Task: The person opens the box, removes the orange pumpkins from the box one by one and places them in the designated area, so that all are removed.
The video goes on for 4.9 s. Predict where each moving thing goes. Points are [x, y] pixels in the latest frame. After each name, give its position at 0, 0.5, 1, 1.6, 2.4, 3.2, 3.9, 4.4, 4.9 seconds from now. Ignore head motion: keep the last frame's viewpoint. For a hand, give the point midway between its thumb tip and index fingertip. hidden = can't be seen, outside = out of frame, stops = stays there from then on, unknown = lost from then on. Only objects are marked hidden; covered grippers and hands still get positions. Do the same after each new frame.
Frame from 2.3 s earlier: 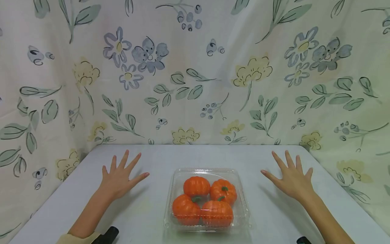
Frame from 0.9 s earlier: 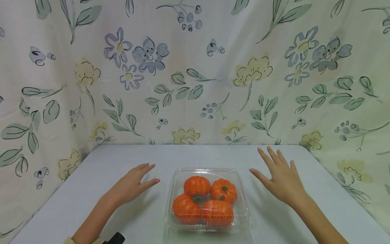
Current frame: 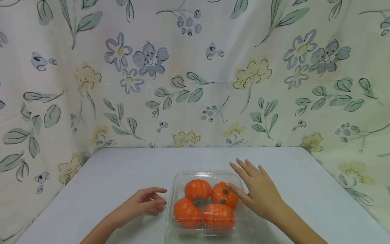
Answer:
left hand: [163, 197] [164, 204] [162, 214] [164, 225] [165, 228] stops
right hand: [229, 176] [209, 186] [188, 199] [175, 209] [175, 211] [174, 212] [175, 212] [175, 211] [182, 212]

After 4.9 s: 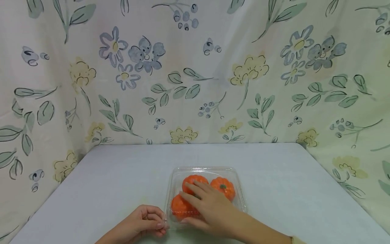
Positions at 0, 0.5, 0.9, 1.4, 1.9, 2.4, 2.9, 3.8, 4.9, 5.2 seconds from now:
right hand: [180, 208] [195, 212] [207, 212] [229, 198] [242, 191] [247, 205] [252, 215] [251, 221] [251, 223] [251, 224]

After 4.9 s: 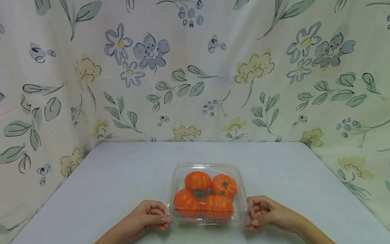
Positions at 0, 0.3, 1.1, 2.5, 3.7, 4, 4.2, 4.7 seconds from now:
clear plastic clamshell box: [207, 195] [208, 194] [207, 194] [208, 193] [207, 192] [207, 189] [207, 188] [207, 184]
left hand: [166, 220] [166, 220] [166, 218] [166, 217] [171, 189] [172, 186] stops
right hand: [254, 221] [253, 223] [254, 221] [252, 200] [248, 175] [245, 168] [245, 164] [243, 151]

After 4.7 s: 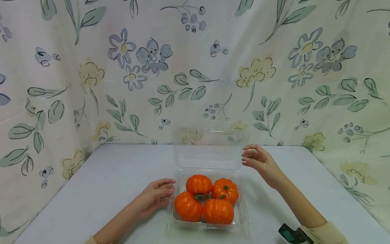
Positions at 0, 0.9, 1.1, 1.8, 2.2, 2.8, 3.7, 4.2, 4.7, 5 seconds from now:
right hand: [245, 155] [239, 147] [238, 148] [238, 152] [239, 153] stops

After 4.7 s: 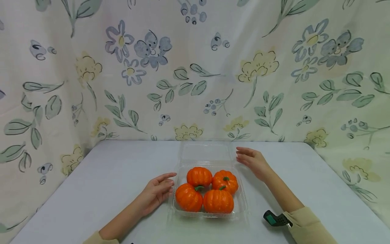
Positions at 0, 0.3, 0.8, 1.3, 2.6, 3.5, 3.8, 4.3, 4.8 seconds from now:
right hand: [238, 152] [239, 153] [236, 157] [234, 161] [228, 173] [223, 183] [223, 183] [224, 180] [224, 178]

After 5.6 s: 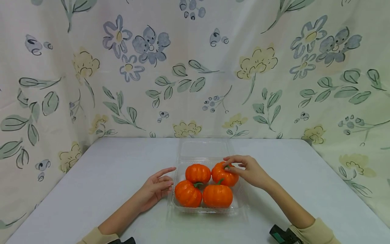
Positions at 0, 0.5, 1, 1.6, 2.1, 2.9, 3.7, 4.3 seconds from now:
small orange pumpkin: [225, 175] [228, 171] [233, 166] [239, 161] [238, 163] [238, 163] [238, 160] [243, 152]
right hand: [225, 169] [229, 163] [234, 157] [240, 154] [240, 160] [240, 161] [242, 160] [247, 152]

